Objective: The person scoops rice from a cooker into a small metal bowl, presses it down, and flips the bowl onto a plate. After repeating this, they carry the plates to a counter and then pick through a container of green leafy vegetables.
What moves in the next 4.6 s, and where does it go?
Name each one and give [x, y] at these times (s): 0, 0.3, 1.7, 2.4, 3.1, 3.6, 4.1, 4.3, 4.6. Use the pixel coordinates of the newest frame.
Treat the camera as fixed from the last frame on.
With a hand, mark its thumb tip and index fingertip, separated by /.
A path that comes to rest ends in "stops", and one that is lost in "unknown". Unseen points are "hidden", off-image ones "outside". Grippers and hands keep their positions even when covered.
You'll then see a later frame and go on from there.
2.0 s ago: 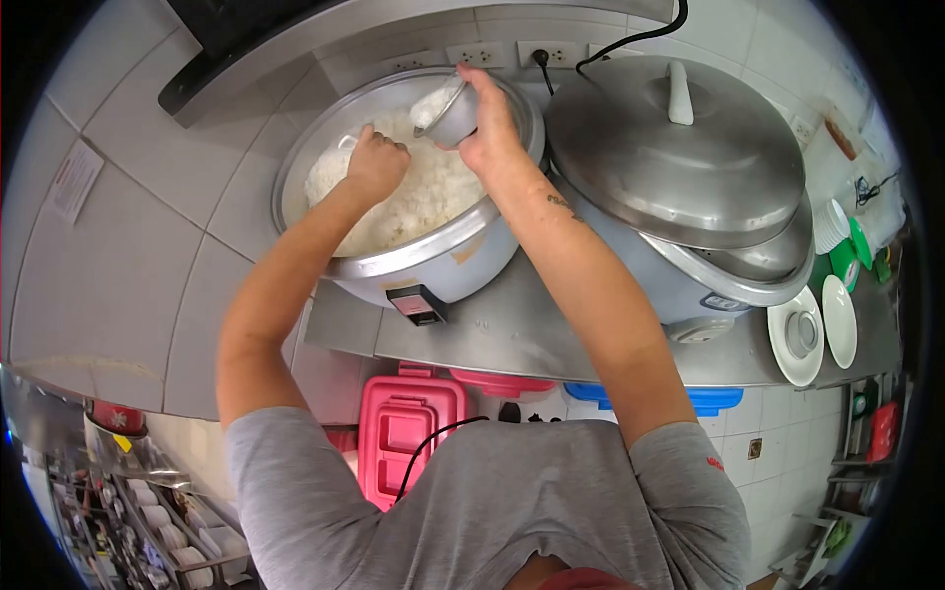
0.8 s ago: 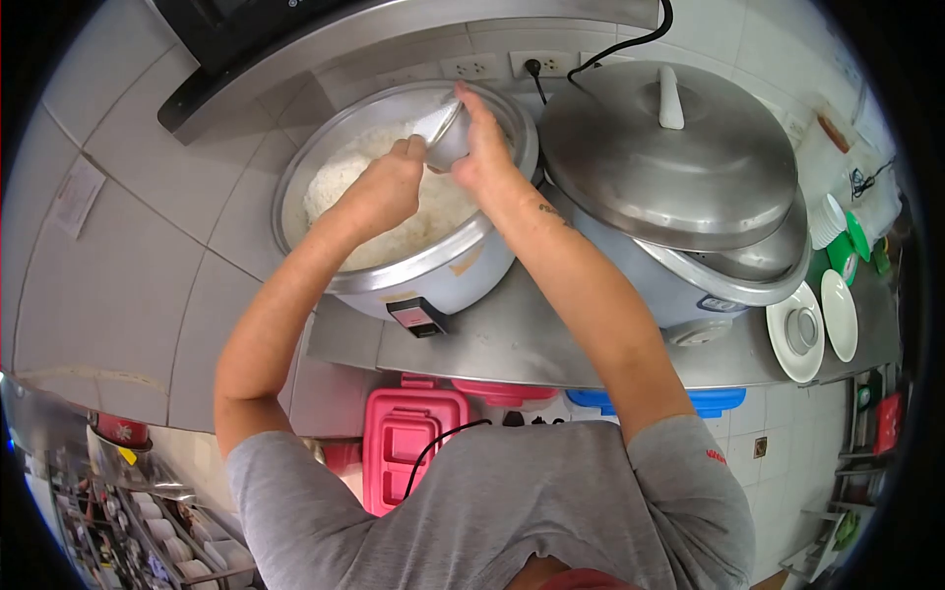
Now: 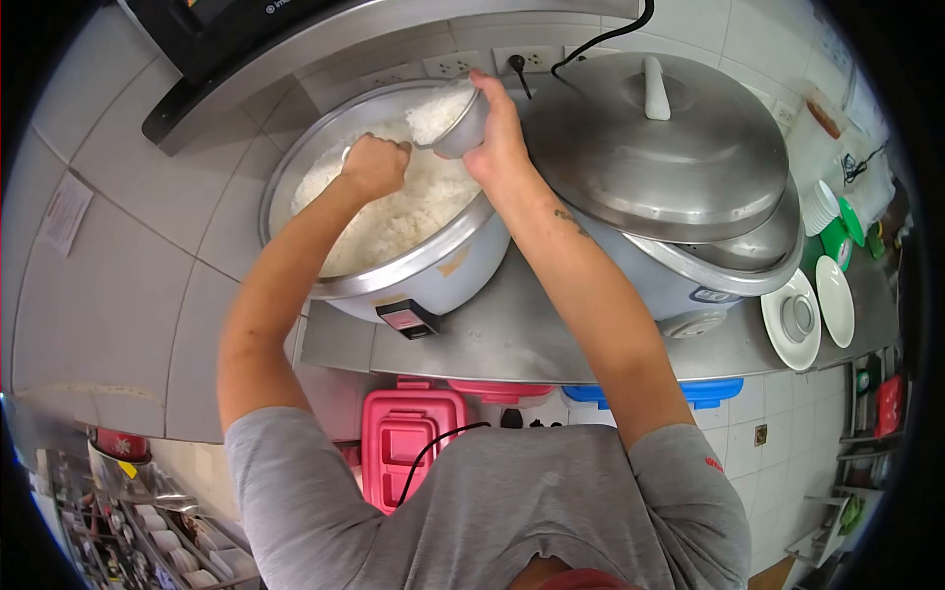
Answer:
small metal bowl: [452, 119] [459, 116] [430, 125] [423, 124] [469, 122] [732, 291] [856, 382] [857, 365] [862, 327]
white rice paddle: [350, 152] [409, 226] [361, 106] [393, 115] [346, 194] [603, 151] [851, 392] [856, 379] [859, 324]
left hand: [387, 168]/[391, 159] [386, 228]/[375, 235] [344, 181]/[341, 145] [340, 181]/[353, 136] [323, 185]/[321, 181] [581, 219]/[608, 159] [833, 403]/[853, 398] [848, 386]/[857, 379] [851, 337]/[861, 325]
right hand: [479, 74]/[468, 72] [494, 72]/[473, 74] [462, 81]/[433, 84] [450, 74]/[428, 80] [528, 89]/[472, 83] [794, 268]/[748, 230] [875, 392]/[870, 368] [874, 375]/[867, 350] [879, 330]/[869, 308]

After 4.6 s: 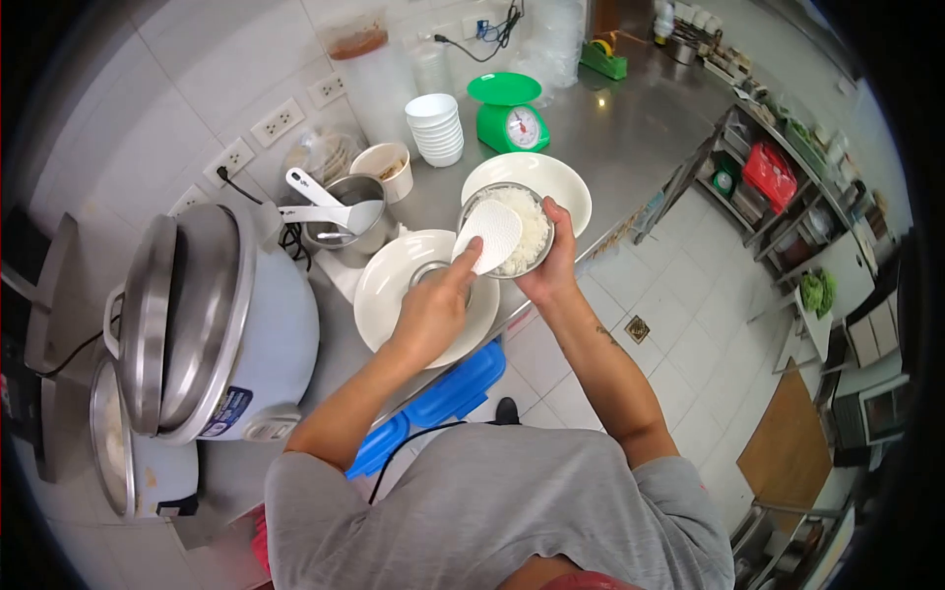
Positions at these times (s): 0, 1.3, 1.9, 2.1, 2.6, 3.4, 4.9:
small metal bowl: [508, 230] [517, 191] [517, 185] [539, 173] [540, 198] [533, 200] [446, 451]
small metal bowl: [430, 277] [430, 277] [430, 277] [430, 277] [430, 277] [430, 277] [480, 562]
white plate: [418, 294] [418, 294] [418, 294] [418, 294] [418, 294] [418, 294] [474, 568]
white plate: [534, 186] [534, 186] [534, 186] [534, 186] [534, 186] [534, 186] [436, 448]
white rice paddle: [486, 239] [508, 185] [517, 183] [478, 173] [377, 187] [353, 191] hidden
left hand: [465, 280]/[477, 243] [511, 200]/[503, 184] [527, 202]/[515, 185] [499, 182]/[470, 181] [382, 202]/[366, 190] [548, 228]/[535, 214] outside
right hand: [553, 197]/[509, 188] [523, 151]/[495, 170] [527, 151]/[504, 163] [543, 145]/[519, 150] [547, 220]/[518, 187] [560, 211]/[542, 198] [484, 423]/[459, 411]

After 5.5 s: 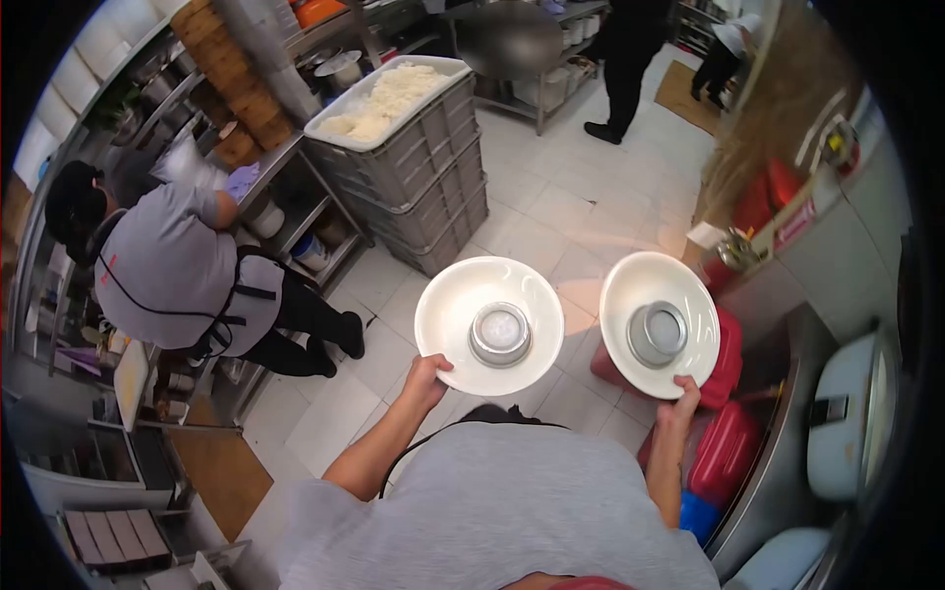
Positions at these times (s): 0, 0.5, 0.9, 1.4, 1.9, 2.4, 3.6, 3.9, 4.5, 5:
small metal bowl: [657, 332] [615, 139] [624, 89] [590, 34] [570, 12] [573, 10] [552, 8] [552, 8] hidden hidden
small metal bowl: [501, 332] [521, 167] [550, 85] [547, 20] outside outside outside outside hidden hidden
white plate: [489, 324] [514, 162] [543, 82] [541, 19] outside outside outside outside hidden hidden
white plate: [659, 324] [618, 145] [627, 96] [593, 36] [575, 16] [577, 11] [553, 6] [553, 6] hidden hidden
left hand: [447, 365]/[455, 346] [487, 184]/[491, 182] [527, 95]/[527, 99] [532, 32]/[528, 34] outside outside outside [529, 12]/[525, 9] [536, 172]/[531, 178] [575, 261]/[579, 265]
right hand: [675, 378]/[679, 359] [641, 176]/[643, 172] [646, 115]/[650, 117] [610, 52]/[610, 53] [591, 26]/[590, 27] [589, 20]/[589, 21] [571, 15]/[576, 16] outside [478, 40]/[473, 41] [445, 116]/[443, 118]

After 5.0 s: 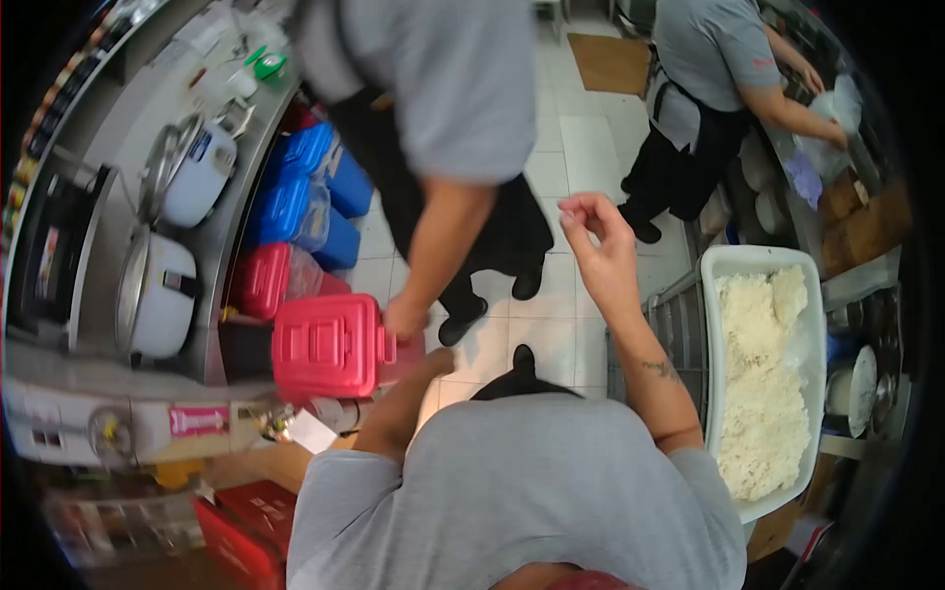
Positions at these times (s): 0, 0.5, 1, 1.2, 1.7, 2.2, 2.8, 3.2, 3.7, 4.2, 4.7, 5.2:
steel rice cooker lid: [158, 170] [158, 170] [158, 170] [158, 170] [158, 170] [162, 167] [158, 162] [132, 259] [133, 285] [130, 234] [170, 119] hidden
left hand: [452, 366]/[447, 368] [553, 199]/[557, 199] [437, 233]/[437, 239] [399, 208]/[401, 214] [220, 125]/[223, 129] [141, 170]/[135, 185] [122, 183]/[114, 186] [104, 276]/[98, 278] [109, 302]/[103, 302] [119, 239]/[114, 249] [312, 80]/[312, 83] [354, 55]/[355, 58]
right hand: [569, 217]/[567, 210] [532, 114]/[530, 110] [458, 113]/[451, 109] [408, 107]/[403, 106] [372, 85]/[370, 84] [289, 105]/[286, 107] [264, 152]/[262, 154] [264, 164]/[265, 166] [285, 155]/[286, 156] [322, 128]/[325, 129] [397, 61]/[397, 63] [423, 43]/[426, 45]

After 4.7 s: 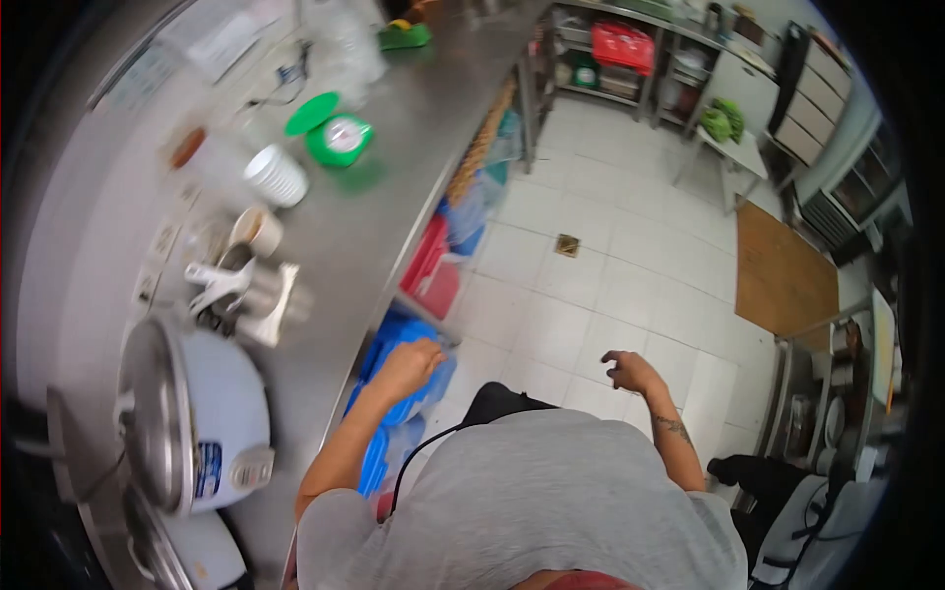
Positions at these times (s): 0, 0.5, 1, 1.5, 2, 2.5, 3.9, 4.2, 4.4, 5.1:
beige cloth: hidden hidden outside outside outside [637, 17] outside stops
left hand: [438, 359]/[434, 355] [517, 223]/[514, 223] [641, 136]/[636, 138] [640, 55]/[636, 56] outside [643, 17]/[642, 14] outside outside outside outside
right hand: [610, 373]/[604, 361] [639, 266]/[638, 261] [679, 297]/[679, 300] [712, 108]/[710, 106] [670, 49]/[671, 50] [639, 10]/[632, 17] outside outside stops

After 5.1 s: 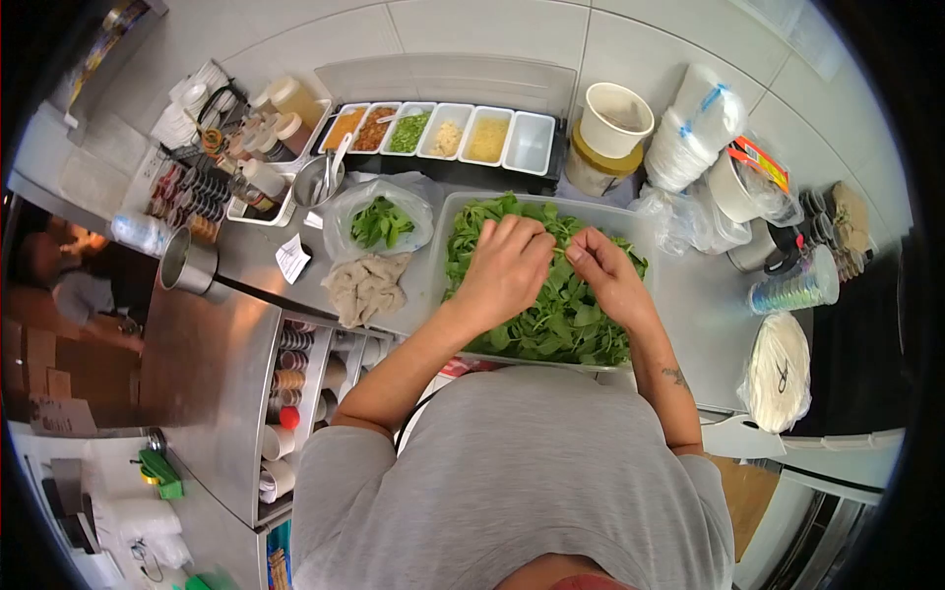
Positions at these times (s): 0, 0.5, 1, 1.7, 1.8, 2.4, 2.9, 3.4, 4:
clear plastic bag of greens: [380, 220] [380, 220] [362, 199] [357, 194] stops
green leafy vegetables: [546, 288] [541, 281] [517, 294] [517, 294] [517, 294] [543, 296] [544, 291] stops
left hand: [543, 259]/[549, 243] [484, 246]/[495, 252] [363, 172]/[367, 168] [346, 166]/[347, 166] [389, 208]/[392, 198] [534, 257]/[560, 219] [507, 277]/[518, 248] [491, 242]/[490, 252] [463, 255]/[460, 244]
right hand: [570, 250]/[577, 259] [561, 281]/[566, 286] [411, 211]/[424, 187] [431, 176]/[432, 158] [479, 238]/[466, 212] [624, 281]/[620, 243] [572, 301]/[564, 278] [564, 287]/[568, 273] [587, 256]/[582, 254]

